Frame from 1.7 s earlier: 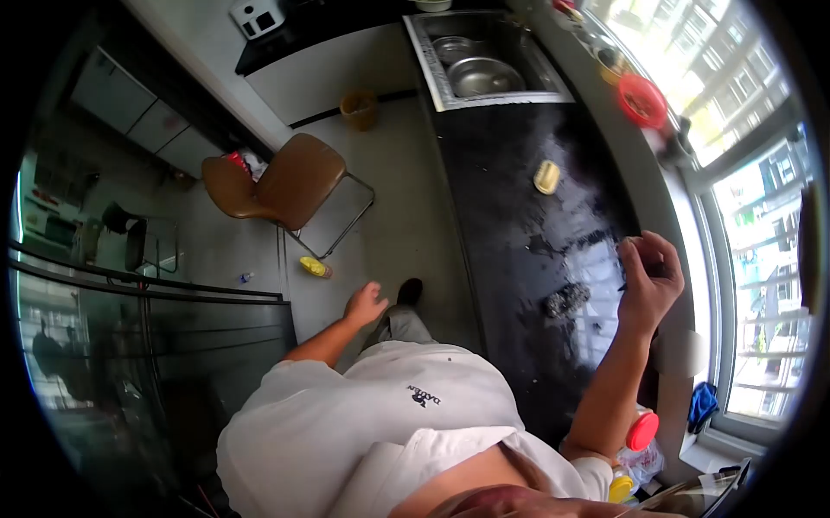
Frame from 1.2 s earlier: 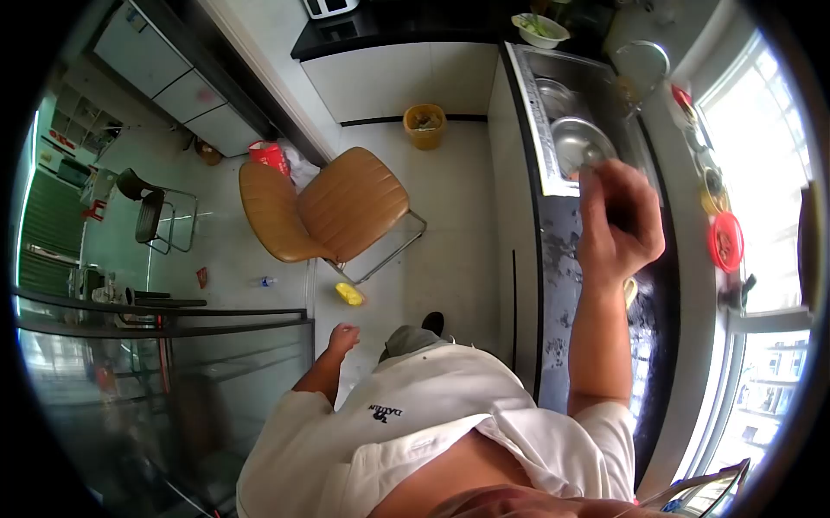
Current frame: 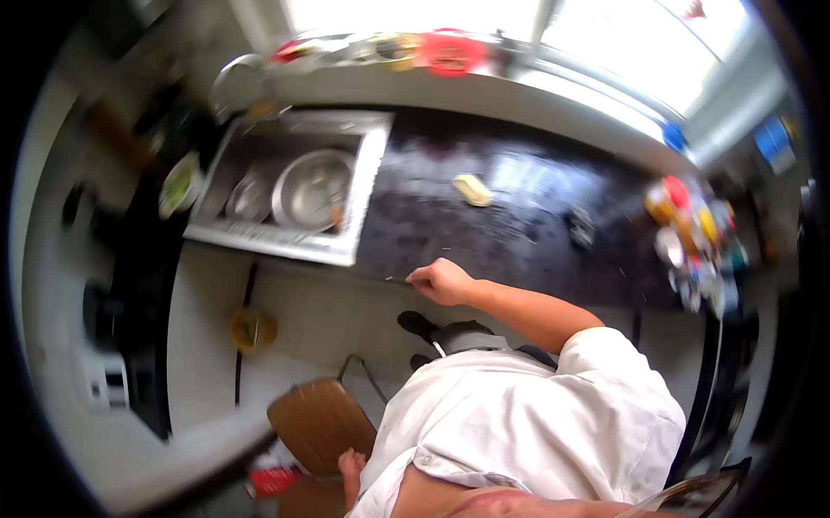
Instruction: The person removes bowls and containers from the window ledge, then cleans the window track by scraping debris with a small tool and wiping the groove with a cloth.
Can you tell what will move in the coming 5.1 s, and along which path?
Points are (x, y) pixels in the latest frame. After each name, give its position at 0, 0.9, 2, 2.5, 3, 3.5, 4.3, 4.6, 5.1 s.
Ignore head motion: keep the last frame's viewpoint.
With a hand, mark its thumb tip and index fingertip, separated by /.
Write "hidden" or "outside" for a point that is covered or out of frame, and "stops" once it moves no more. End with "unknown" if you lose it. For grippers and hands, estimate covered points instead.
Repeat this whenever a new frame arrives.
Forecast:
blue cloth with dark edging: (673, 136) (673, 136) (673, 136) (668, 137) (675, 137) (677, 143) (692, 136) (681, 140) (681, 144)
left hand: (350, 448)/(354, 453) (543, 291)/(535, 283) (632, 201)/(626, 195) (611, 189)/(609, 186) stops
right hand: (422, 288)/(400, 268) (664, 335)/(668, 317) (679, 138)/(677, 135) (671, 137)/(675, 132) (673, 129)/(676, 125) (673, 143)/(677, 141) (702, 125)/(705, 127) (678, 133)/(684, 137) (677, 131)/(681, 135)

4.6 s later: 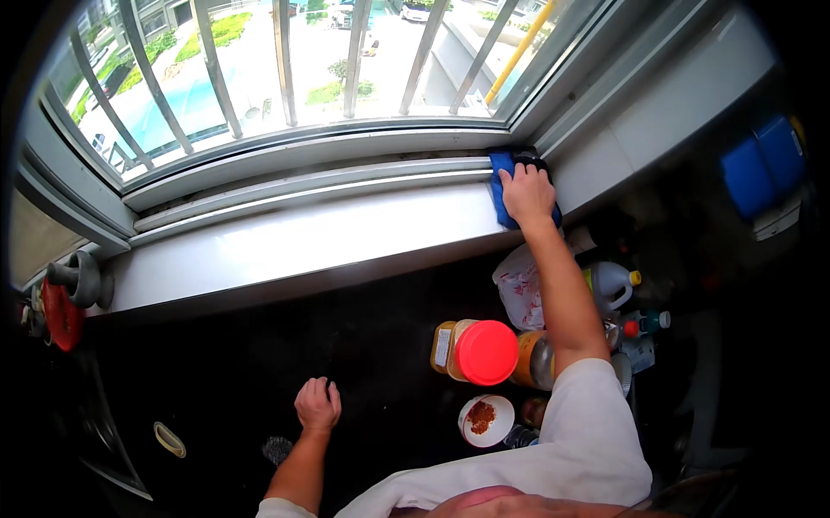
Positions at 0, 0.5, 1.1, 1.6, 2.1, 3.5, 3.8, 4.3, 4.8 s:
blue cloth with dark edging: (508, 189) (509, 196) (429, 200) (467, 190) (488, 195) (246, 224) (215, 238) (179, 236) (176, 256)
right hand: (500, 174)/(519, 175) (498, 172)/(513, 168) (437, 168)/(446, 175) (416, 169)/(442, 175) (485, 158)/(504, 176) (177, 233)/(204, 221) (168, 226)/(177, 220) (136, 245)/(137, 239) (140, 237)/(156, 221)

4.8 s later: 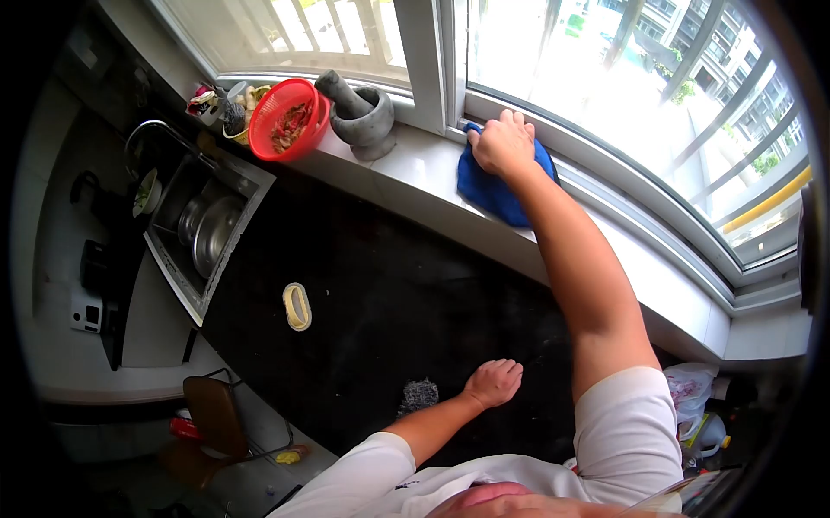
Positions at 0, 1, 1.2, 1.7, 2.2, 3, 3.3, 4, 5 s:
blue cloth with dark edging: (499, 181) (523, 201) (604, 247) (460, 176) (638, 267) (562, 227) (634, 269) (568, 227) (715, 311)
right hand: (471, 136)/(490, 137) (530, 166)/(527, 170) (600, 205)/(609, 211) (456, 142)/(456, 143) (635, 228)/(640, 233) (570, 188)/(567, 192) (639, 231)/(639, 231) (584, 198)/(580, 201) (756, 310)/(752, 292)

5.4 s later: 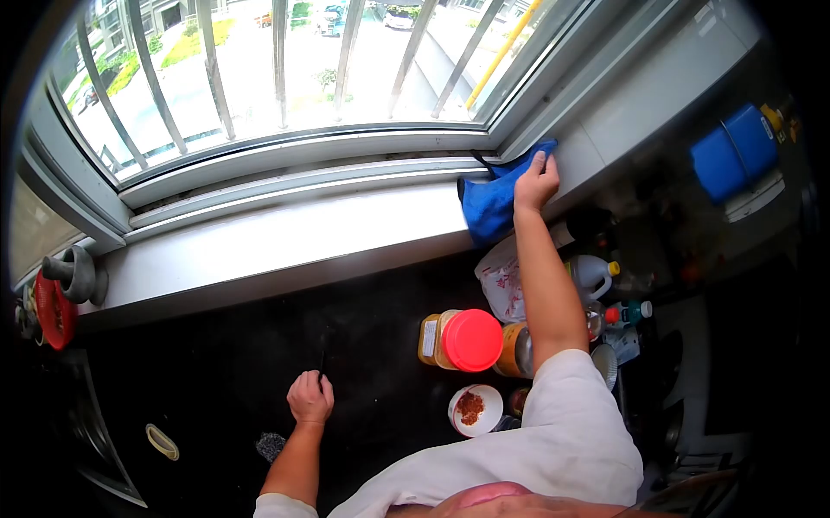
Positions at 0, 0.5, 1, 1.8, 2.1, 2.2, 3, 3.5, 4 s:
right hand: (538, 151)/(536, 151) (496, 165)/(498, 162) (492, 169)/(492, 150) (504, 141)/(505, 140) (494, 163)/(494, 167) (495, 159)/(495, 163) (501, 162)/(499, 161) (495, 157)/(496, 159) (493, 157)/(493, 160)

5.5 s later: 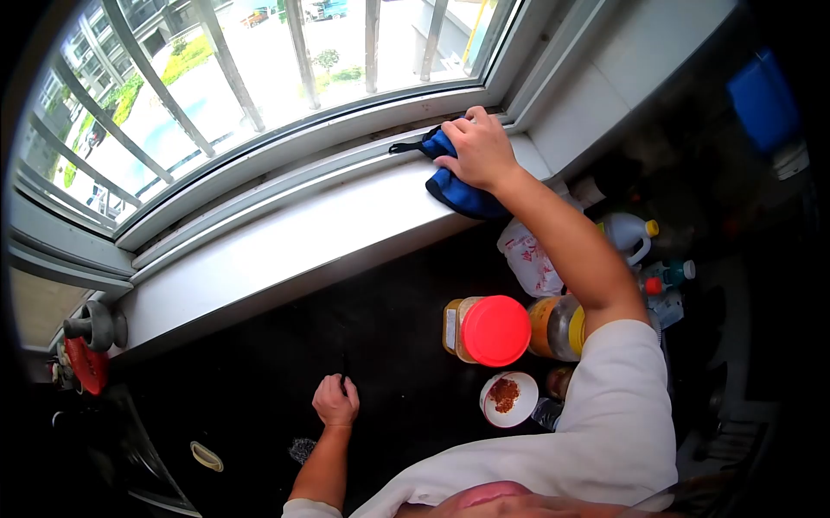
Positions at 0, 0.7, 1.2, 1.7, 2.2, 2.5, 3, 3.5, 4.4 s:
blue cloth with dark edging: (458, 179) (395, 198) (530, 139) (500, 148) (521, 140) (432, 156) (506, 161) (467, 163) (475, 170)
right hand: (449, 145)/(450, 136) (384, 157)/(368, 152) (498, 126)/(501, 130) (500, 117)/(498, 113) (481, 120)/(476, 112) (425, 137)/(429, 128) (503, 122)/(500, 118) (427, 135)/(427, 131) (458, 135)/(450, 134)

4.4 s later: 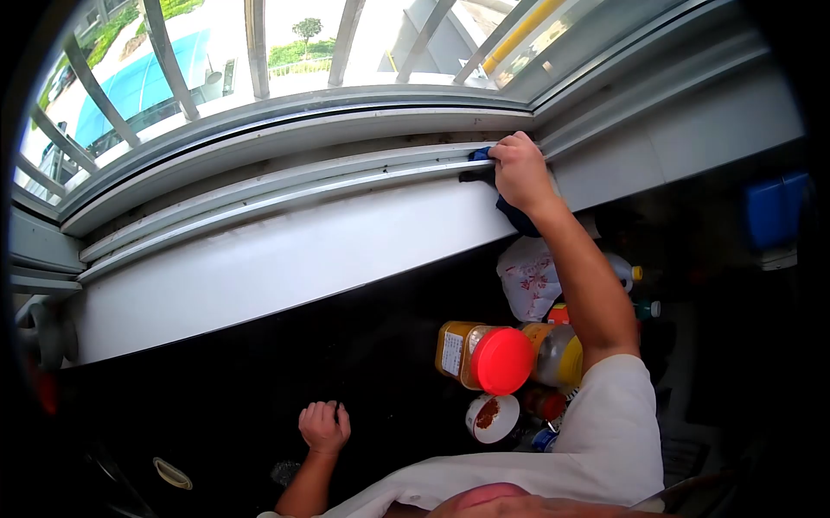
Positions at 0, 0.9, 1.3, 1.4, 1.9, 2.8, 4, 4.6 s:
blue cloth with dark edging: (511, 201) (406, 206) (413, 216) (412, 219) (420, 217) (395, 231) (353, 467) (332, 495)
left hand: (339, 405)/(335, 405) (335, 398)/(324, 381) (317, 243)/(283, 193) (329, 236)/(293, 191) (337, 214)/(313, 172) (335, 265)/(308, 201) (318, 462)/(314, 441) outside/(231, 500)
right hand: (501, 159)/(491, 155) (399, 129)/(387, 121) (404, 163)/(394, 156) (396, 174)/(392, 167) (360, 193)/(348, 167) (391, 181)/(369, 161) (387, 458)/(384, 366) (427, 450)/(423, 423)

